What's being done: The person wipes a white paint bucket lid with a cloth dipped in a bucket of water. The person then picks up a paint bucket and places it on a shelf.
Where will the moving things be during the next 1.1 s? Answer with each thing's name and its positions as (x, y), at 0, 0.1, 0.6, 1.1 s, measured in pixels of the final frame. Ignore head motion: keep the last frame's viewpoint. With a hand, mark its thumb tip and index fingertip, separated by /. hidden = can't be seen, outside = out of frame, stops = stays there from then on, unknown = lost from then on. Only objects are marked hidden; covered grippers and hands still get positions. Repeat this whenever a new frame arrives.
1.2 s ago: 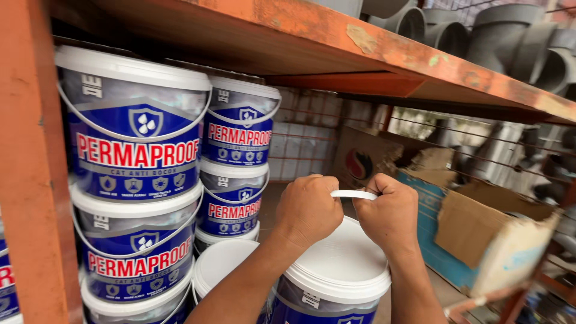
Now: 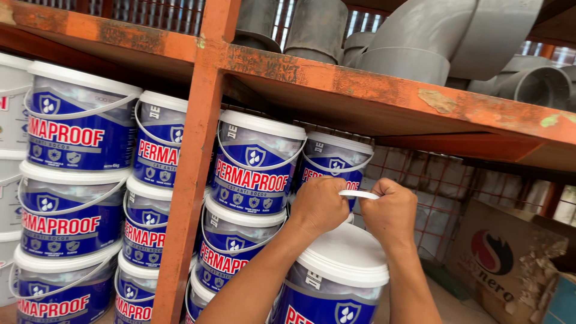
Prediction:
blue and white Permaproof paint bucket: (333, 286) (326, 280) (316, 272) (316, 271)
left hand: (341, 196)/(342, 202) (334, 195)/(336, 198) (326, 197)/(329, 195) (333, 209)/(321, 205)
right hand: (368, 199)/(375, 208) (357, 197)/(364, 205) (351, 195)/(353, 201) (343, 207)/(348, 210)

